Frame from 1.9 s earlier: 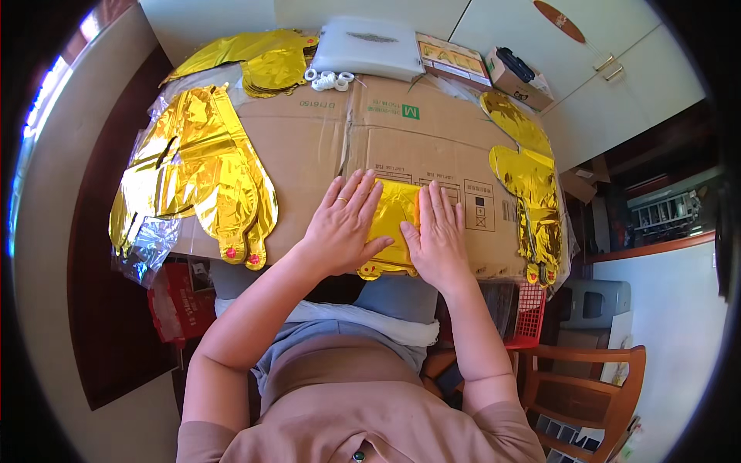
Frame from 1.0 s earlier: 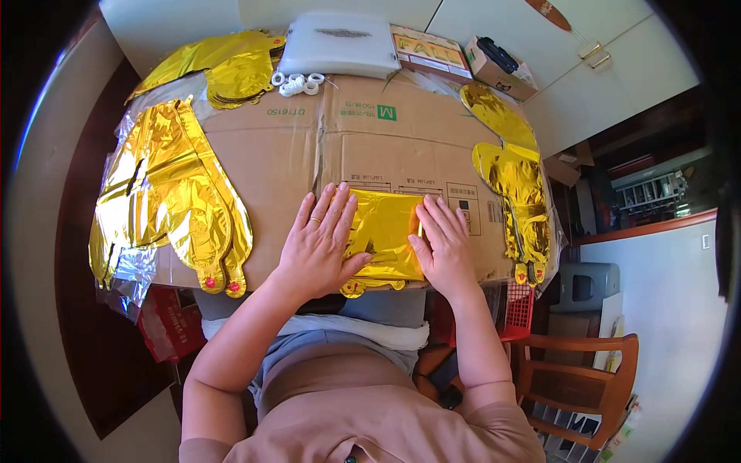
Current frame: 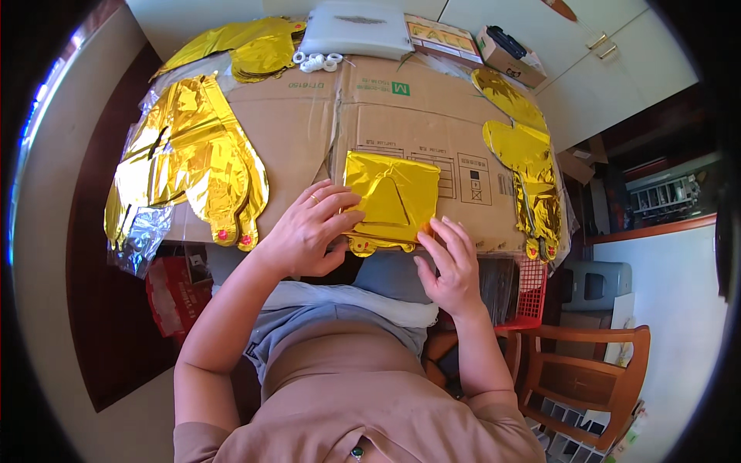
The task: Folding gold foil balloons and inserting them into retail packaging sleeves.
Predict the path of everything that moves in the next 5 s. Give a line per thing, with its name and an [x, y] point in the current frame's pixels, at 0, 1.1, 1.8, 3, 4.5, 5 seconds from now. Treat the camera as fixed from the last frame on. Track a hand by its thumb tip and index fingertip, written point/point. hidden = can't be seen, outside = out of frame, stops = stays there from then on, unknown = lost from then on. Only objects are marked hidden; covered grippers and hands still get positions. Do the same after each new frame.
left hand: [341, 241]/[361, 215] [343, 223]/[355, 211] [349, 221]/[360, 198] [352, 257]/[355, 247] [356, 236]/[345, 234] [354, 235]/[344, 233]
right hand: [420, 258]/[421, 237] [383, 254]/[387, 232] [389, 237]/[391, 226] [400, 258]/[401, 250] [397, 255]/[402, 242] [378, 259]/[373, 233]

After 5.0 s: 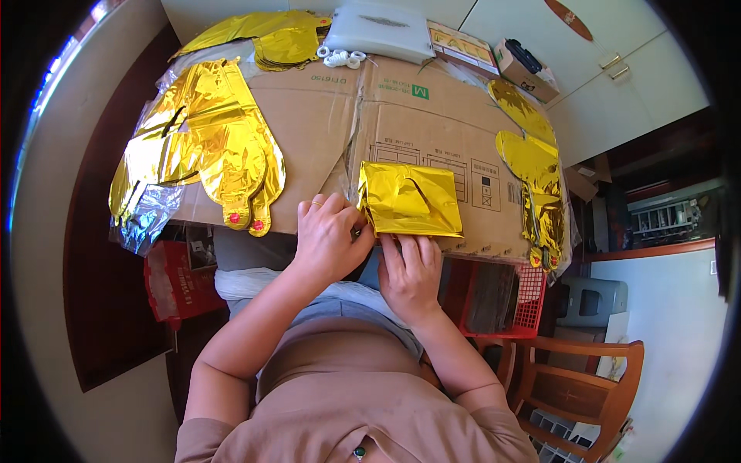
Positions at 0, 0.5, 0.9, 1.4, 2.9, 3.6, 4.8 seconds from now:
left hand: [366, 229]/[356, 227] [359, 234]/[352, 230] [358, 240]/[357, 228] [351, 233]/[347, 230] [366, 268]/[374, 244] [401, 230]/[396, 176] [396, 229]/[379, 170]
right hand: [387, 256]/[385, 229] [384, 256]/[383, 229] [384, 257]/[383, 227] [386, 257]/[382, 227] [389, 246]/[382, 217] [384, 247]/[381, 218] [392, 205]/[414, 167]

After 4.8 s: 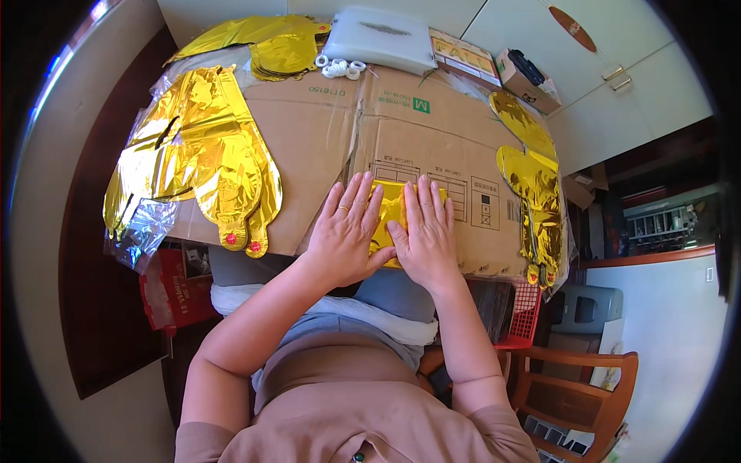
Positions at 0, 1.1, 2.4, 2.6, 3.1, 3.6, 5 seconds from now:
right hand: [390, 223]/[413, 184] [447, 197]/[444, 194] [442, 192]/[455, 180] [395, 219]/[411, 177] [404, 228]/[432, 184] unknown

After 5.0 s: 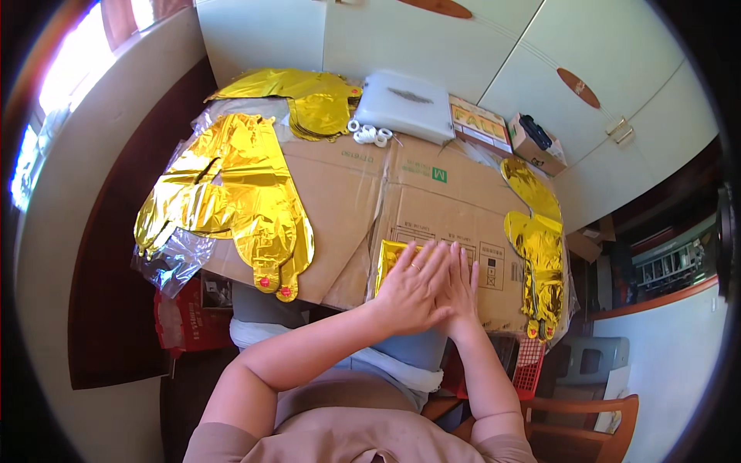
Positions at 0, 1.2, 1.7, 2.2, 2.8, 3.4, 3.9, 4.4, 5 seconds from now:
small white ribbon roll: [386, 134] [386, 134] [388, 134] [429, 187] [422, 184] [438, 294] [438, 291] [462, 307] [414, 266]
left hand: [447, 306]/[442, 251] [415, 307]/[405, 252] stops
right hand: [421, 287]/[443, 250] [439, 222]/[448, 201] [395, 140]/[396, 138] [437, 181]/[438, 186] [426, 191]/[428, 188] [443, 299]/[447, 297] [438, 293]/[441, 295] [461, 311]/[466, 309] [419, 273]/[421, 259]

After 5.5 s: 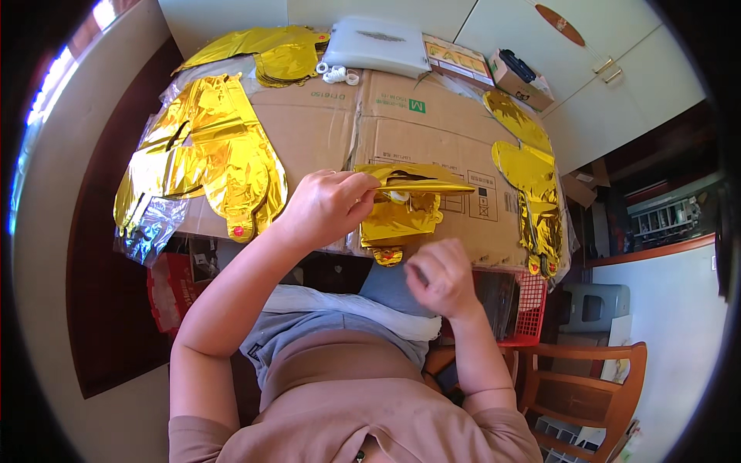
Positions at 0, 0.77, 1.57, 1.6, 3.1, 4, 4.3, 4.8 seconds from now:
left hand: [369, 195]/[372, 187] [367, 203]/[372, 195] [362, 239]/[371, 228] [363, 239]/[371, 228] [396, 239]/[375, 180] [405, 225]/[390, 168] [404, 229]/[390, 172] [404, 228]/[390, 174]
right hand: [412, 264]/[416, 264] [383, 252]/[383, 229] [381, 253]/[384, 232] [382, 254]/[386, 234] [391, 199]/[410, 161] [397, 201]/[423, 166] [438, 199]/[458, 173] [406, 204]/[426, 167]

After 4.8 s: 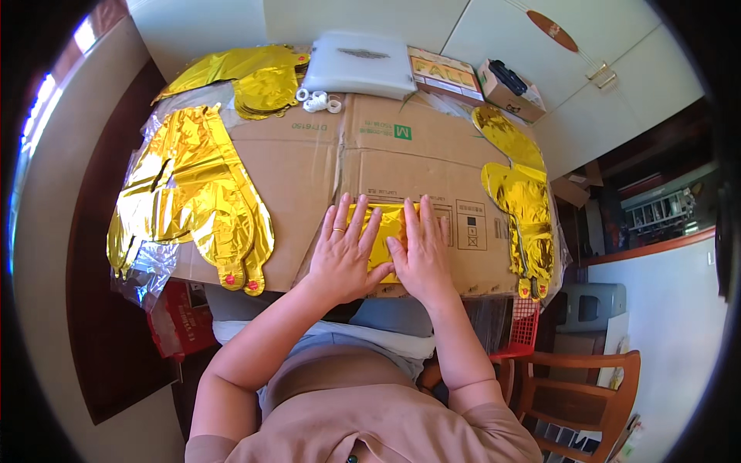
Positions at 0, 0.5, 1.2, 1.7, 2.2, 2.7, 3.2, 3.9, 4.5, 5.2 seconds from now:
folded gold foil balloon bundle: [388, 241] [386, 241] [386, 246] [390, 243] [391, 238] [392, 237] [393, 236] hidden hidden [368, 270]
FALL printed packaging card: [445, 73] [445, 73] [445, 73] [445, 73] [445, 73] [445, 73] [445, 74] [447, 68] [324, 253] [265, 335]
left hand: [392, 264]/[375, 209] [386, 262]/[368, 213] [385, 262]/[371, 213] [387, 265]/[373, 220] [386, 270]/[371, 225] unknown
right hand: [393, 239]/[412, 200] [397, 240]/[405, 205] [401, 240]/[410, 208] [398, 74]/[403, 74] [441, 84]/[455, 89] [430, 91]/[448, 81] [452, 95]/[454, 97] [462, 82]/[463, 82] [391, 273]/[394, 270] [327, 332]/[328, 333]

